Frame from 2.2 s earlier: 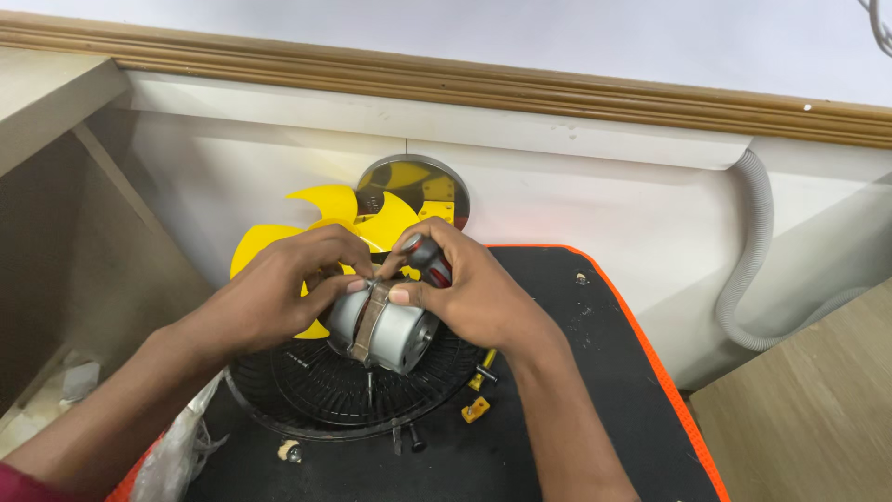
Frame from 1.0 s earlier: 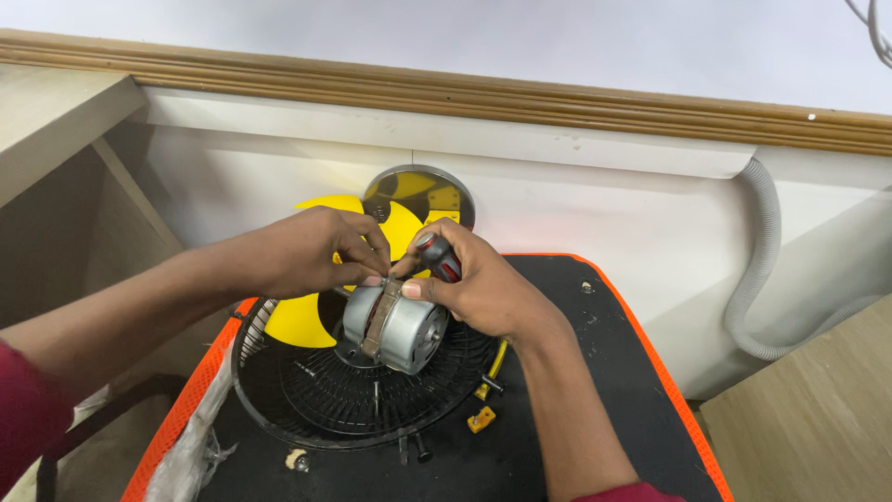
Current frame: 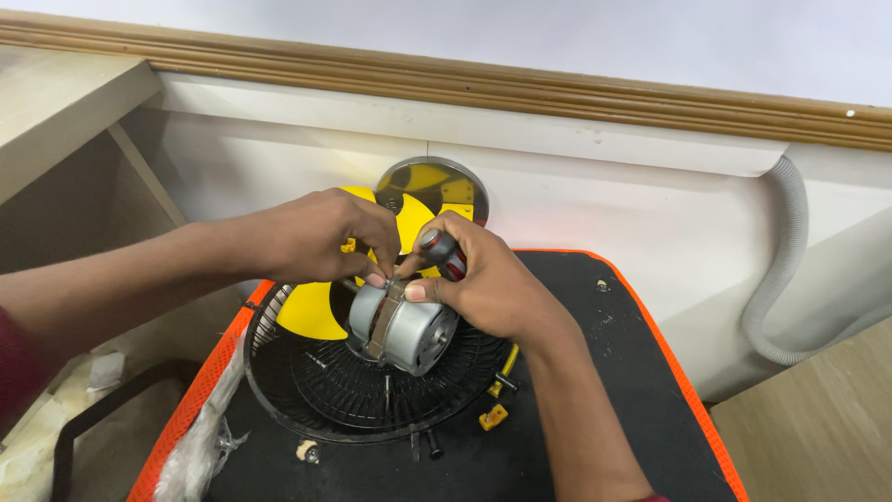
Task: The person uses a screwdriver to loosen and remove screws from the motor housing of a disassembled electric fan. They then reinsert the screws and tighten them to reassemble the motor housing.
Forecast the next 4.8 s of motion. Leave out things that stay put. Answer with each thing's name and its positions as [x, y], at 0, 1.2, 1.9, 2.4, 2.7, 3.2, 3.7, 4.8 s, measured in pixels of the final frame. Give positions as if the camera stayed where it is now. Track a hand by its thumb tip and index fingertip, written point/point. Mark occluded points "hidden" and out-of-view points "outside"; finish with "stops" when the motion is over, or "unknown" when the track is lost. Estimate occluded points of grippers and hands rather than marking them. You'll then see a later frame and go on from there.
silver cylindrical fan motor: [400, 325] [396, 320] [383, 309] [372, 312] [374, 312] [389, 309] [383, 305] [401, 299]
red and black screwdriver: [446, 258] [452, 255] [474, 371] [432, 347] stops
left hand: [378, 283]/[387, 273] [382, 275]/[381, 268] [346, 288]/[347, 295] [337, 306]/[347, 285] [321, 288]/[348, 276] [374, 311]/[355, 269] [389, 292]/[355, 281] [387, 271]/[387, 271]
right hand: [408, 293]/[417, 255] [411, 286]/[426, 257] [436, 290]/[444, 273] [354, 352]/[396, 257] [362, 360]/[388, 258] [417, 301]/[431, 248] [395, 294]/[394, 267] [406, 257]/[418, 253]

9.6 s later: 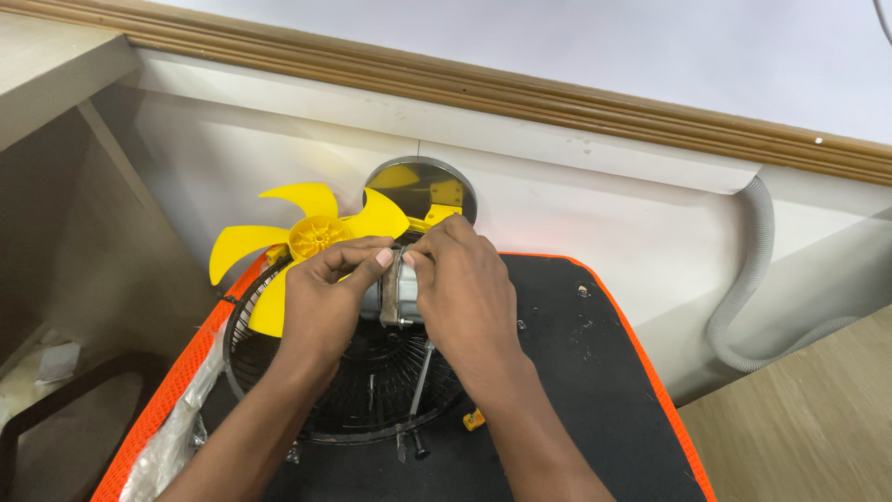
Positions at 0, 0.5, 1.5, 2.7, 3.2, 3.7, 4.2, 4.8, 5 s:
right hand: [410, 256]/[418, 261] [409, 260]/[415, 254] [411, 259]/[415, 258] [410, 261]/[418, 260] [410, 263]/[419, 260] [408, 262]/[420, 244] [406, 258]/[420, 259] [414, 265]/[417, 242] [421, 274]/[420, 249]

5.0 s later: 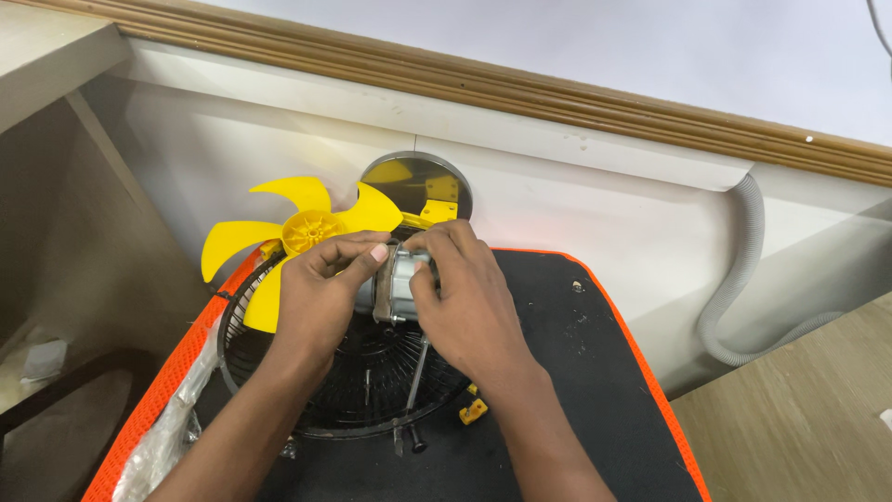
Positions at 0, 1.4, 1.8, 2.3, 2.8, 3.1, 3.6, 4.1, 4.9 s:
red and black screwdriver: [425, 342] [425, 342] [428, 328] [448, 288] [512, 230] [488, 228] [480, 228] [480, 221] [473, 215]
left hand: [381, 252]/[385, 247] [316, 244]/[323, 251] [400, 262]/[315, 238] [391, 273]/[329, 232] [375, 292]/[361, 246] [342, 250]/[348, 251] [334, 254]/[344, 259] stops
right hand: [420, 268]/[418, 244] [362, 308]/[408, 234] [424, 283]/[446, 273] [453, 247]/[473, 221] [550, 219]/[593, 210] [522, 221]/[577, 211] [514, 221]/[569, 210] [512, 210]/[572, 194] [505, 203]/[554, 186]

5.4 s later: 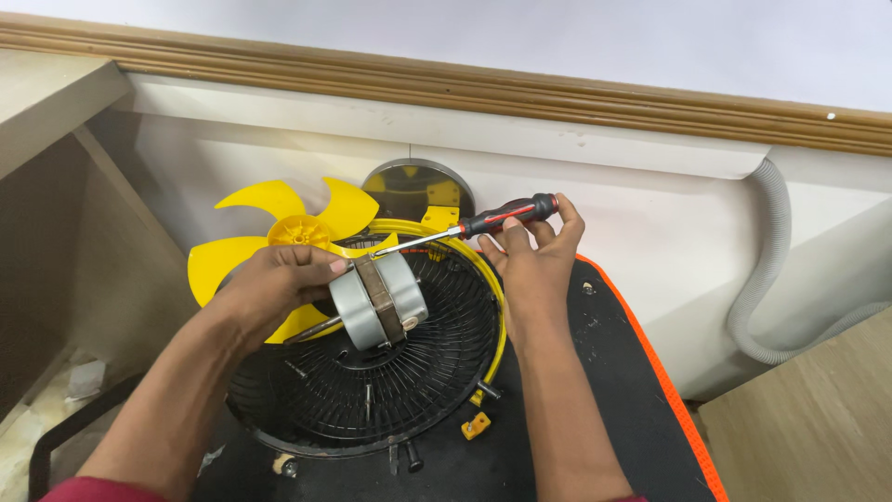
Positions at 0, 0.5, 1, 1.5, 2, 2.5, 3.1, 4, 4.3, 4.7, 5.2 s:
red and black screwdriver: [474, 226] [474, 225] [470, 229] [479, 240] [478, 243] [475, 236] [474, 233] [481, 235] [476, 232] [478, 233] [481, 240]
left hand: [341, 266]/[348, 276] [343, 256]/[341, 260] [338, 262]/[346, 267] [346, 260]/[353, 267] [351, 247]/[353, 258] [340, 253]/[343, 268] [337, 259]/[345, 268] [346, 246]/[352, 256] [339, 248]/[346, 257] [344, 248]/[351, 259] [347, 255]/[353, 264]
right hand: [507, 216]/[556, 195] [502, 216]/[547, 203] [498, 221]/[550, 206] [510, 234]/[564, 220] [515, 242]/[562, 231] [515, 233]/[559, 217] [508, 228]/[554, 213] [510, 231]/[567, 214] [507, 229]/[558, 213] [512, 227]/[562, 209] [516, 232]/[568, 218]

